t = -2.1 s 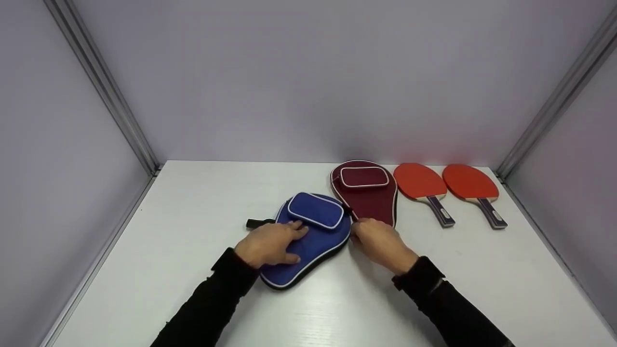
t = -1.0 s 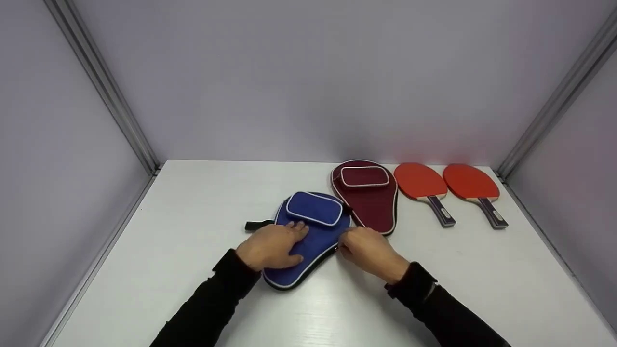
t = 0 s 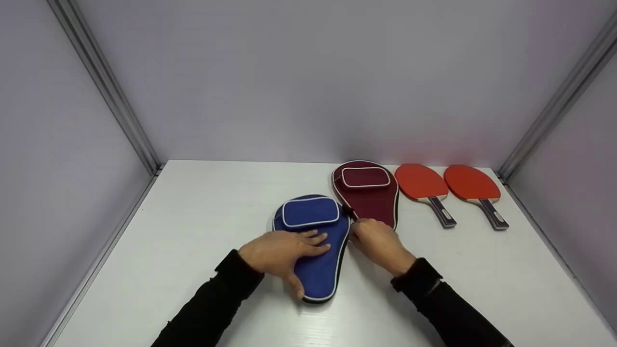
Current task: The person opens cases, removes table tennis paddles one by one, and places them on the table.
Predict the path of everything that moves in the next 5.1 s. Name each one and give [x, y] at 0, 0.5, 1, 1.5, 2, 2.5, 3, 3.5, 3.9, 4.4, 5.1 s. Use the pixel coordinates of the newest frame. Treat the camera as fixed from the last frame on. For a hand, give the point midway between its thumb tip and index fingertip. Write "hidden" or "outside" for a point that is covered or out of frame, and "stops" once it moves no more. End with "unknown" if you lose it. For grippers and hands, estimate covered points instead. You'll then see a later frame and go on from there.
blue paddle case with black lining: [312, 242] [312, 240] [300, 228] [286, 217] [284, 226] [291, 242] [289, 235] [287, 230] [286, 230] [284, 228] [292, 221]
left hand: [317, 268] [321, 265] [319, 249] [312, 232] [309, 238] [301, 253] [301, 245] [300, 240] [302, 239] [314, 241] [301, 235]
right hand: [355, 236] [354, 239] [346, 246] [340, 251] [355, 238] [361, 230] [360, 233] [345, 243] [345, 247] [335, 260] [344, 243]

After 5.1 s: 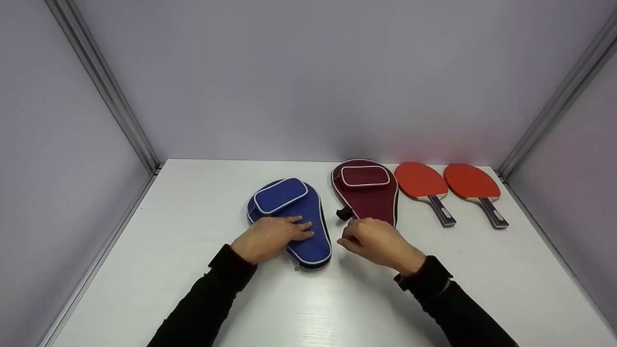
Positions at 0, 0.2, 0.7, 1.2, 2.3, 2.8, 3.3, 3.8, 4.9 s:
blue paddle case with black lining: [291, 220] [295, 218] [295, 217] [294, 215] [298, 209] [298, 210] [280, 232] [287, 251] [290, 259]
left hand: [300, 235] [292, 233] [305, 227] [305, 226] [297, 206] [286, 189] [264, 203] [267, 234] [296, 254]
right hand: [344, 242] [344, 241] [345, 239] [342, 243] [323, 243] [327, 245] [345, 255] [355, 272] [363, 277]

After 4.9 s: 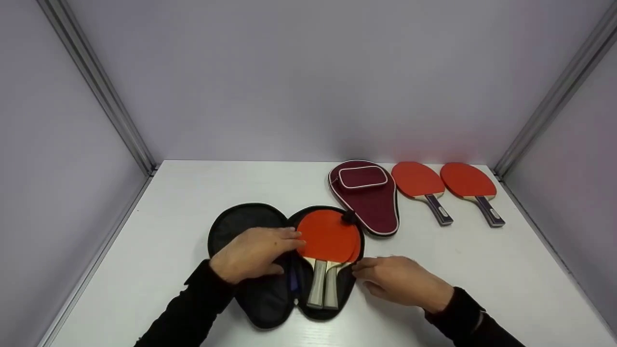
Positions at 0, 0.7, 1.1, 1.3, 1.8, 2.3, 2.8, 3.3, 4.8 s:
red paddle with gray handle: [323, 247] [322, 248] [322, 247] [322, 243] [321, 237] [317, 231] [313, 222] [303, 210] [225, 166]
left hand: [293, 255] [316, 287] [318, 290] [319, 285] [322, 271] [312, 251] [301, 225] [283, 208] [210, 174]
right hand: [361, 277] [360, 278] [359, 277] [359, 277] [359, 277] [359, 277] [360, 278] [360, 277] [351, 285]

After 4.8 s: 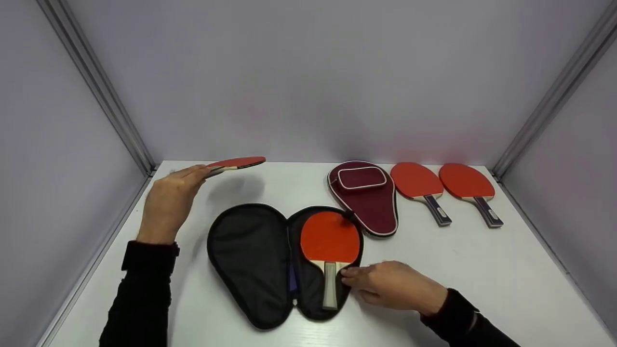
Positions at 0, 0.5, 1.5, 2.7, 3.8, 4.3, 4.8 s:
red paddle with gray handle: [225, 167] [193, 168] [177, 176] [178, 180] stops
left hand: [209, 174] [181, 174] [170, 182] [163, 210] [191, 182] [235, 180] [279, 202]

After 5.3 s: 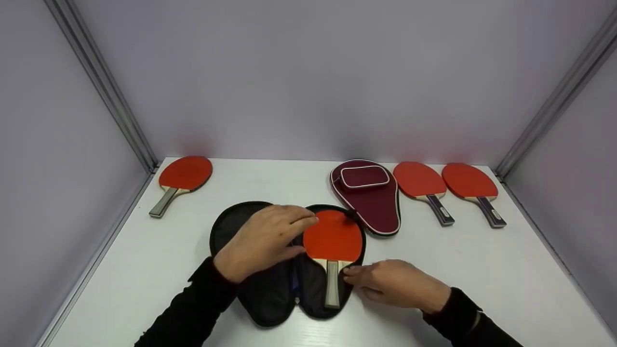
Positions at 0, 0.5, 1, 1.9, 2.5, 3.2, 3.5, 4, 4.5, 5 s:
red paddle with gray handle: [333, 247] [333, 247] [332, 248] [331, 245] [329, 239] [322, 229] [319, 223] [309, 212] [284, 190] [257, 176]
left hand: [312, 233] [326, 266] [334, 293] [332, 293] [327, 271] [315, 240] [307, 226] [291, 213] [265, 194] [243, 185]

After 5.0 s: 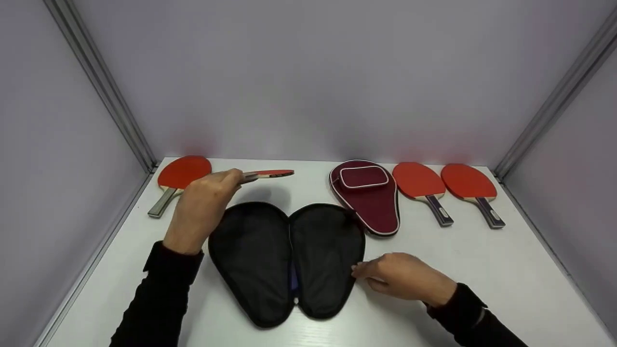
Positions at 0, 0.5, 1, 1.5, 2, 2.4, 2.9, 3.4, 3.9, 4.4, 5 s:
red paddle with gray handle: [256, 176] [237, 173] [229, 175] [226, 174] [226, 173] [226, 173] [227, 179] stops
left hand: [242, 185] [228, 181] [218, 181] [216, 182] [215, 183] [217, 192] [219, 207] [222, 212] [223, 206] [239, 202] [245, 196]

